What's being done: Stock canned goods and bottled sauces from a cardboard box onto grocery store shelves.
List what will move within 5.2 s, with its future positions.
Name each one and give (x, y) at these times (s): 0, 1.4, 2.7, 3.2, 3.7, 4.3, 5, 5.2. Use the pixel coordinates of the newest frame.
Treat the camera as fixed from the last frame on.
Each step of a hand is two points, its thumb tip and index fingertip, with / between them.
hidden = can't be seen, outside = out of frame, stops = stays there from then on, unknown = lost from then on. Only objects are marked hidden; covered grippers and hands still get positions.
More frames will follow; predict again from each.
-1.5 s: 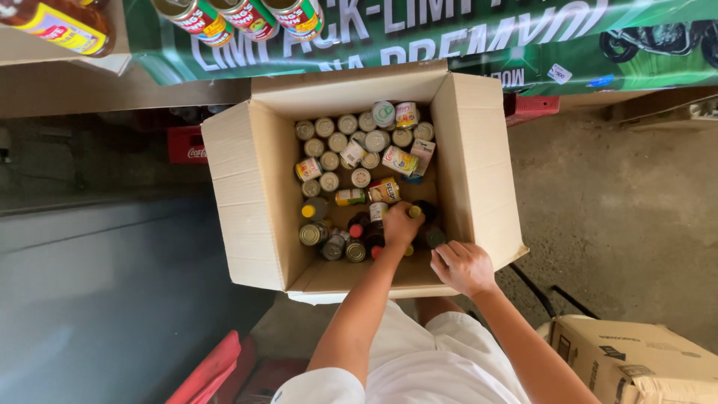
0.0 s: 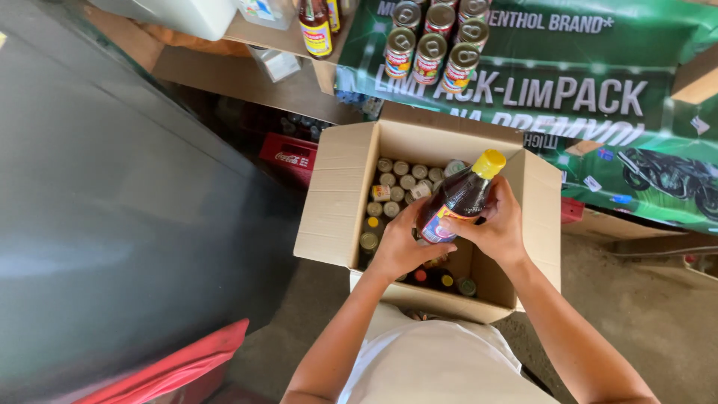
dark sauce bottle with yellow cap: (458, 202) (408, 19) hidden hidden hidden hidden hidden hidden
left hand: (452, 250)/(427, 196) (378, 262)/(360, 234) (376, 263)/(365, 241) (374, 255)/(358, 230) (392, 233)/(389, 220) (416, 248)/(423, 231) (410, 247)/(413, 235) (415, 241)/(416, 228)
right hand: (447, 221)/(473, 182) outside unknown

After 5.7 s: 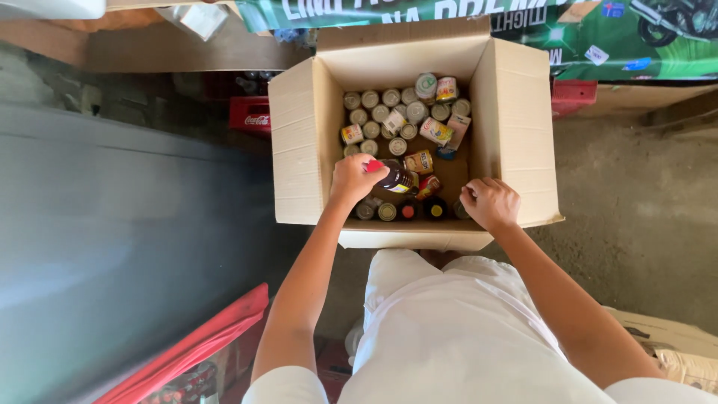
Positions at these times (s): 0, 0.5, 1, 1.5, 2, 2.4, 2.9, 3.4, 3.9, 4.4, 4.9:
red-capped sauce bottle with yellow label: (390, 175) (383, 181) (338, 184) (256, 86) outside outside outside outside outside stops
left hand: (386, 170)/(377, 166) (396, 165)/(372, 159) (347, 162)/(337, 146) (317, 198)/(308, 189) (320, 214)/(318, 210) (316, 211)/(318, 211) (314, 204)/(316, 204) (313, 204)/(315, 204) (317, 211)/(316, 208) (333, 216)/(328, 208) (346, 192)/(339, 184)
right hand: (466, 187)/(471, 193) (392, 185)/(394, 150) (351, 170)/(351, 143) (279, 71)/(290, 46) outside outside outside outside (357, 40)/(350, 29) (441, 166)/(438, 159) (442, 201)/(442, 193)

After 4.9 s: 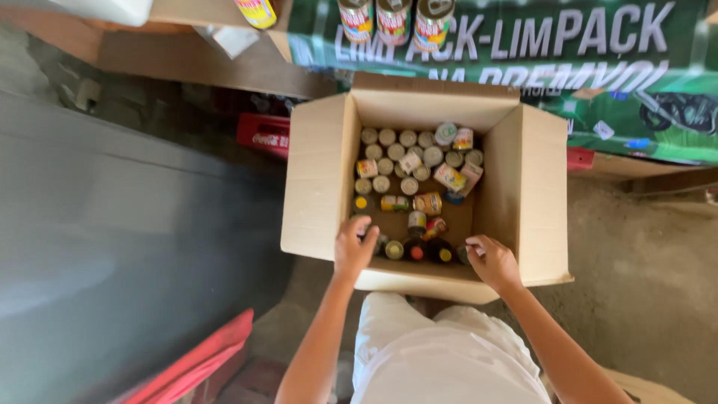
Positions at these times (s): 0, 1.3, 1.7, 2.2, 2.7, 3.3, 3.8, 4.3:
clear vinegar bottle with yellow cap: (362, 204) (366, 208) (367, 208) (387, 195) (405, 231) (389, 283) (352, 207) (306, 12)
left hand: (376, 229)/(368, 219) (359, 211)/(359, 209) (361, 214)/(360, 206) (368, 199)/(376, 186) (376, 221)/(402, 222) (368, 282)/(390, 286) (295, 251)/(300, 232) (286, 245)/(285, 233)
right hand: (469, 249)/(469, 241) (472, 251)/(480, 254) (472, 249)/(480, 255) (469, 249)/(477, 253) (455, 230)/(457, 229) (387, 277)/(382, 251) (354, 194)/(357, 169) outside

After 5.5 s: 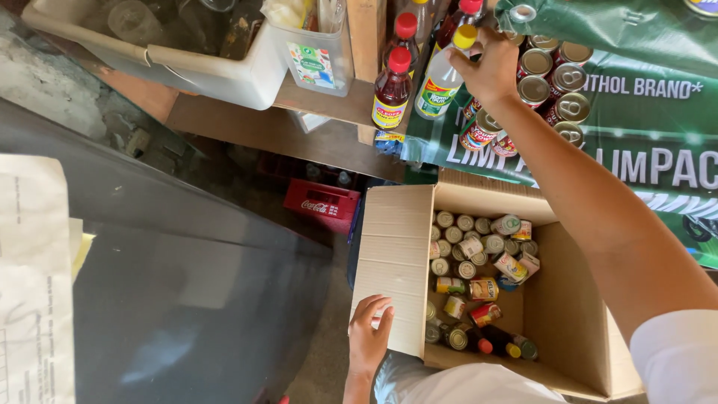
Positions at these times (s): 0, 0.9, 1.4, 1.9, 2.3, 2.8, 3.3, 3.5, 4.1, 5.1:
dark sauce bottle with yellow cap: hidden (452, 11) (445, 14) (435, 9) (444, 3) (444, 3) (444, 3) (444, 3) hidden hidden
red-capped sauce bottle with yellow label: (455, 27) (455, 27) (455, 27) (455, 27) (455, 26) (454, 23) (466, 12) stops
left hand: (391, 308)/(391, 300) (401, 323)/(398, 311) unknown
right hand: (450, 53)/(468, 44) outside outside outside (450, 37)/(458, 14) (454, 33)/(465, 11) (450, 67)/(453, 42) (457, 74)/(456, 49) (460, 72)/(468, 31) (563, 324)/(562, 315)

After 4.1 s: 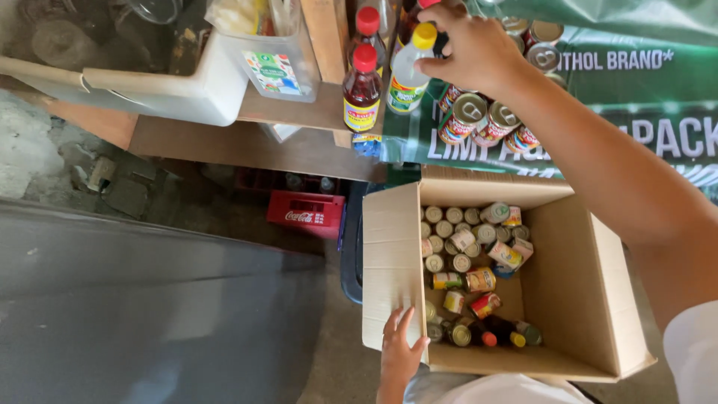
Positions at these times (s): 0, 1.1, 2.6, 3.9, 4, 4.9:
clear vinegar bottle with yellow cap: (411, 72) hidden hidden (424, 53) stops
red-capped sauce bottle with yellow label: (481, 332) (481, 332) (474, 299) (479, 194) (470, 156) (441, 87)
left hand: (427, 340)/(410, 309) (466, 325)/(457, 309) (476, 311)/(475, 296) (459, 336)/(466, 318) (449, 338)/(452, 319) (400, 322)/(397, 306)
right hand: (423, 71)/(425, 28) (556, 308)/(555, 298) (558, 306)/(564, 310) (470, 192)/(473, 168) (459, 150)/(467, 129) (427, 78)/(451, 62)

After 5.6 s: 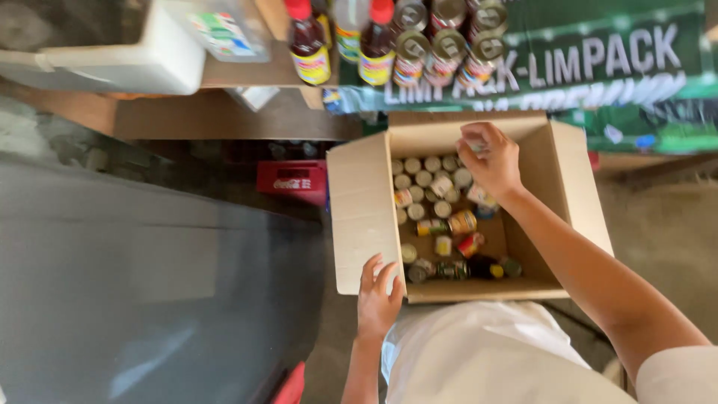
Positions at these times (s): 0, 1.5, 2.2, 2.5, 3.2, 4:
dark sauce bottle with yellow cap: (486, 267) (470, 250) (477, 253) (489, 239) (572, 225) (706, 177)
left hand: (397, 281)/(394, 266) (494, 351)/(488, 340) (500, 357)/(493, 346) (500, 334)/(493, 324) (568, 255)/(517, 211) (593, 229)/(583, 181)
right hand: (462, 144)/(467, 131) (478, 261)/(469, 261) (489, 255)/(487, 256) (499, 246)/(498, 236) (624, 217)/(620, 201) outside

